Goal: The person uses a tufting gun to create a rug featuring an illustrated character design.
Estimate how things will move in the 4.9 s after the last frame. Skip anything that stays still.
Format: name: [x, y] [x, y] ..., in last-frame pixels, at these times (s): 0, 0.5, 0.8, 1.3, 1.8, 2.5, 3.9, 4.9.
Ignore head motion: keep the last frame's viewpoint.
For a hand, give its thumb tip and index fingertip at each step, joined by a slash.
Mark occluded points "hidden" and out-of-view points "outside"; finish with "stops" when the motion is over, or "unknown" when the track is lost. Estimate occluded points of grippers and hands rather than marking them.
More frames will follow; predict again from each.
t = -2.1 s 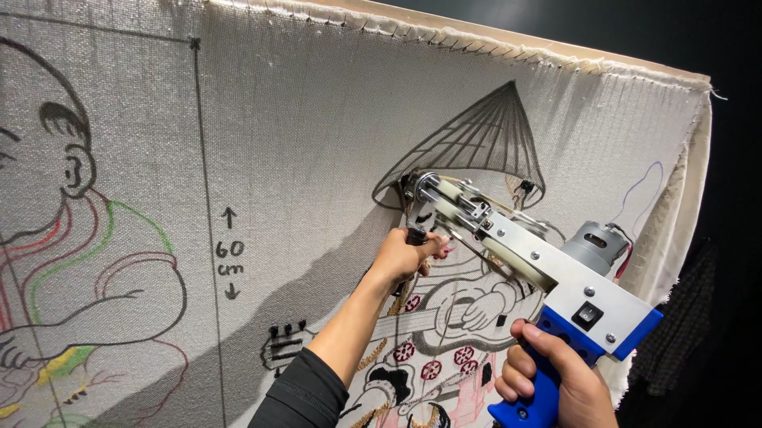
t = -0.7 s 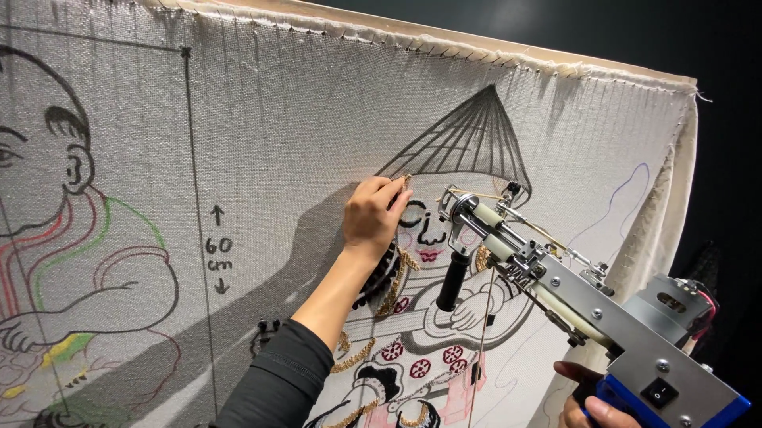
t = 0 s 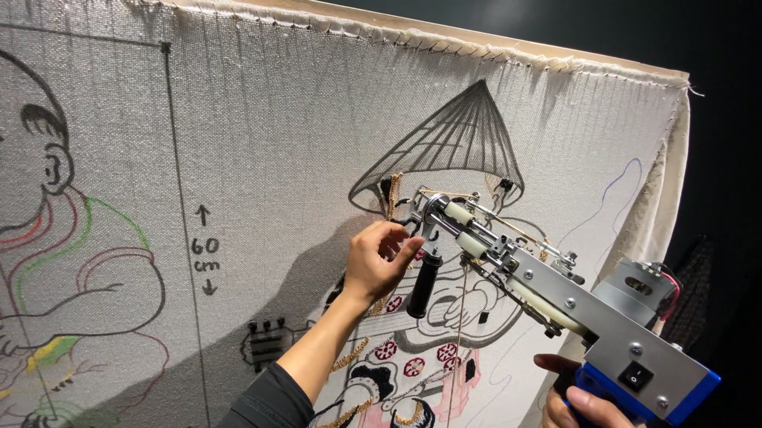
blue and silver tufting gun: [566, 297] [549, 284] [547, 281] [540, 276] [507, 268] [535, 275] [580, 303] [569, 286]
left hand: [423, 242]/[407, 240] [447, 271]/[446, 270] [444, 269]/[444, 272] [441, 267]/[437, 265] [421, 246]/[420, 254] [435, 255]/[436, 242] [414, 222]/[410, 218] [463, 271]/[467, 268]
right hand: [584, 380]/[548, 357] [556, 368]/[530, 341] [549, 363]/[524, 339] [538, 354]/[506, 330] [493, 340]/[479, 330] [531, 357]/[504, 335] [605, 389]/[560, 358] [576, 380]/[543, 348]

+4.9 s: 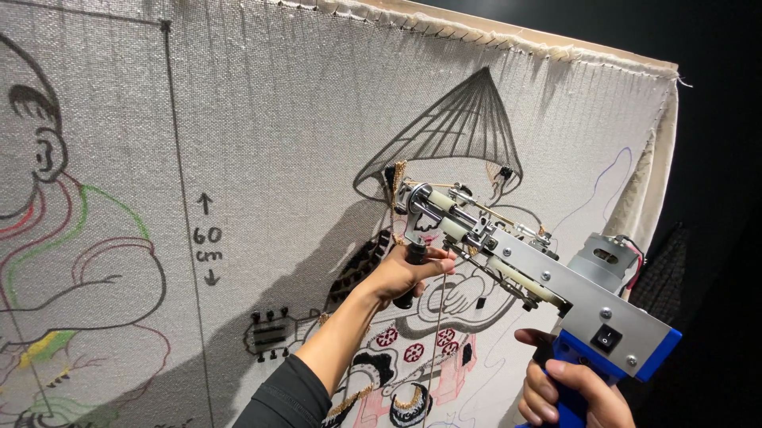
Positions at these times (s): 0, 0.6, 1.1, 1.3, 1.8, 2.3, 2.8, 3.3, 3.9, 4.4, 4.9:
blue and silver tufting gun: [550, 278] [544, 271] [520, 266] [522, 269] [535, 269] [581, 308] [555, 306] [543, 297] [511, 276] [517, 271] [554, 303]
left hand: [449, 265]/[452, 261] [441, 260]/[441, 267] [426, 248]/[423, 257] [423, 247]/[424, 255] [431, 244]/[429, 255] [465, 275]/[472, 273] [447, 296]/[445, 300] [440, 290]/[442, 290] [420, 250]/[417, 255] [423, 245]/[421, 253] [446, 271]/[449, 272]
right hand: [556, 368]/[524, 338] [546, 356]/[510, 330] [502, 341]/[474, 322] [503, 346]/[482, 335] [515, 349]/[497, 340] [568, 409]/[531, 368] [548, 403]/[514, 369] [537, 390]/[506, 360] [488, 358]/[465, 337] [494, 352]/[478, 339] [547, 406]/[511, 366]

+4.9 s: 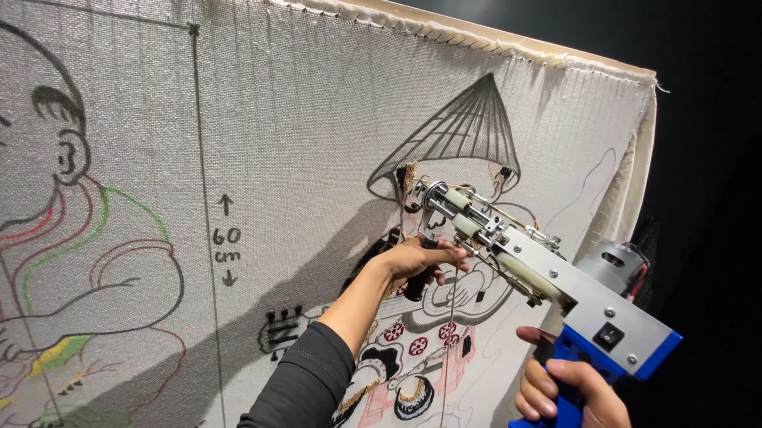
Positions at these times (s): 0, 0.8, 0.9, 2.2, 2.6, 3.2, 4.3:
blue and silver tufting gun: [560, 278] [548, 275] [552, 277] [529, 257] [521, 253] [529, 251] [353, 298]
left hand: [461, 253]/[462, 255] [454, 271]/[453, 272] [456, 271]/[455, 272] [442, 250]/[443, 250] [434, 237]/[434, 244] [440, 236]/[436, 244] [290, 330]/[296, 331]
right hand: [557, 368]/[521, 337] [550, 354]/[516, 332] [555, 361]/[519, 336] [522, 332]/[493, 312] [507, 322]/[490, 310] [517, 325]/[498, 311] [425, 206]/[427, 199]

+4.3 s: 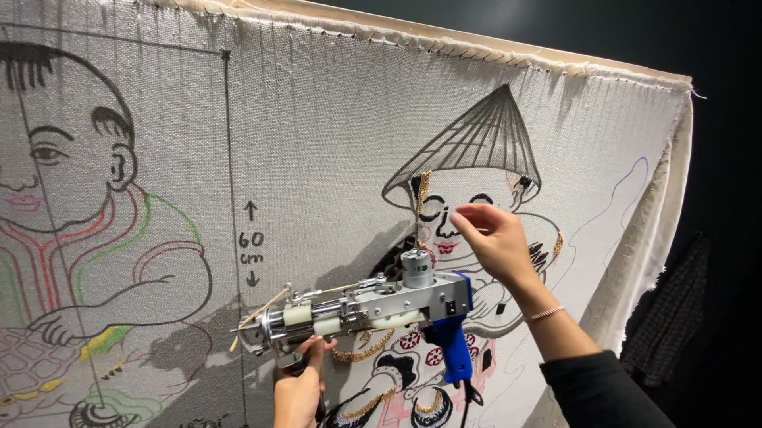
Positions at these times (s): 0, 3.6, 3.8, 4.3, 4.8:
blue and silver tufting gun: [381, 309] [361, 393] [368, 400] [355, 413] [428, 382]
left hand: [319, 338]/[325, 340] outside outside outside [343, 411]/[341, 410]
right hand: [454, 219]/[456, 211] [450, 315]/[430, 310] [447, 337]/[428, 335] [458, 329]/[438, 315] outside/[472, 421]

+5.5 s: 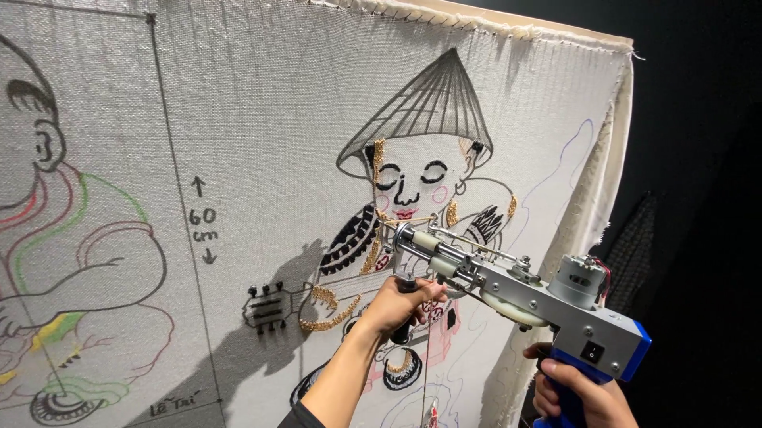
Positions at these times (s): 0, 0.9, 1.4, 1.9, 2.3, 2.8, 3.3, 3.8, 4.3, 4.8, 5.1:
blue and silver tufting gun: [536, 303] [529, 248] [518, 241] [492, 236] [493, 235] [520, 258] [525, 261] [517, 253] [498, 240] [489, 231] [493, 230]
left hand: [438, 287]/[441, 292] [433, 239]/[425, 249] [427, 237]/[422, 245] [408, 222]/[405, 231] [407, 219]/[405, 226] [432, 240]/[439, 241] [435, 255]/[432, 259] [430, 248]/[429, 249] [420, 228]/[419, 234] [412, 220]/[407, 226] [415, 217]/[409, 224]
right hand: [545, 362]/[531, 356] [525, 308]/[509, 307] [512, 299]/[495, 296] [471, 292]/[456, 290] [470, 290]/[460, 292] [509, 327]/[491, 313] [515, 332]/[494, 318] [506, 319]/[485, 306] [481, 300]/[463, 290] [469, 289]/[459, 288] [474, 287]/[461, 284]

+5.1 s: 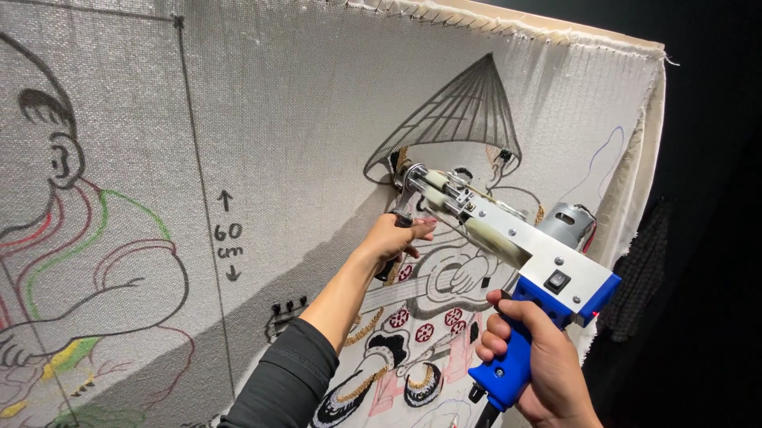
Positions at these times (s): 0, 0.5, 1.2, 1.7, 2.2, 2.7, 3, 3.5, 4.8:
blue and silver tufting gun: [523, 240] [561, 286] [553, 306] [531, 291] [524, 300] [536, 278] [523, 254] [517, 244] [492, 241]
left hand: [434, 224]/[426, 231] [465, 257]/[465, 262] [372, 169]/[366, 168] [362, 159]/[355, 159] [358, 163]/[354, 164] [404, 230]/[397, 221] [429, 242]/[432, 242] [426, 239]/[429, 243] [404, 229]/[398, 238]
right hand: [508, 303]/[490, 299] [556, 367]/[526, 340] [539, 375]/[520, 351] [523, 368]/[503, 348] [515, 372]/[500, 354] [536, 349]/[504, 327] [525, 323]/[497, 308] [517, 311]/[492, 299] [473, 303]/[460, 299]

